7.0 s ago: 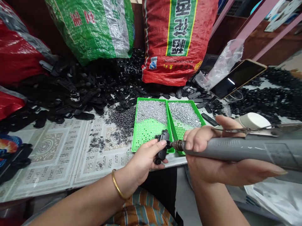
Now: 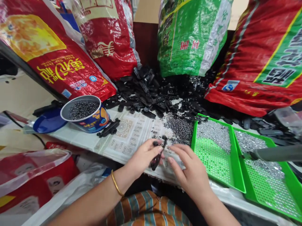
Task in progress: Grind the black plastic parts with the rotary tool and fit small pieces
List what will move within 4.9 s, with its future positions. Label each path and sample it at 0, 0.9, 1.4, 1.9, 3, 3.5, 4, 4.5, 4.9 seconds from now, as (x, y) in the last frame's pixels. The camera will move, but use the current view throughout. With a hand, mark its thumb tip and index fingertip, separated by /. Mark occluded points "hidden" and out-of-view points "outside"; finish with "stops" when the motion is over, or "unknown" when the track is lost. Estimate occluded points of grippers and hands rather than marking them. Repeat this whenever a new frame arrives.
black plastic wheeled chassis: (158, 154) (144, 153) (146, 152) (157, 155) (152, 160) (152, 160) (153, 163) (154, 164) (149, 152)
left hand: (170, 149)/(169, 146) (153, 145)/(155, 141) (158, 149)/(160, 143) (163, 157)/(161, 150) (160, 154)/(160, 151) (161, 155)/(161, 151) (162, 155)/(162, 155) (161, 153)/(161, 153) (156, 147)/(155, 147)
right hand: (175, 160)/(170, 150) (175, 140)/(177, 141) (167, 147)/(166, 147) (168, 148)/(167, 147) (160, 150)/(162, 151) (160, 150)/(163, 152) (161, 151)/(165, 154) (163, 151)/(164, 152) (157, 162)/(163, 163)

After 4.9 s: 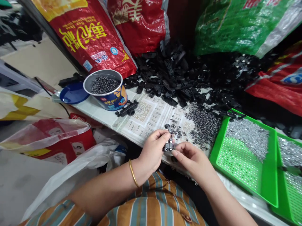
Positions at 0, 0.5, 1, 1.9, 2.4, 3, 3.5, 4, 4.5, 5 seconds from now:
black plastic wheeled chassis: (168, 139) (163, 146) (158, 152) (170, 135) (175, 134) (178, 134) (178, 133) (180, 137) (204, 147) (208, 142)

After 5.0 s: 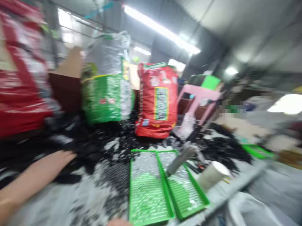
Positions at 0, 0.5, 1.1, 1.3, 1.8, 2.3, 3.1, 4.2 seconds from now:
black plastic wheeled chassis: (108, 219) (111, 208) outside outside outside outside outside outside
black plastic cover shell: hidden (89, 214) outside outside outside outside outside outside

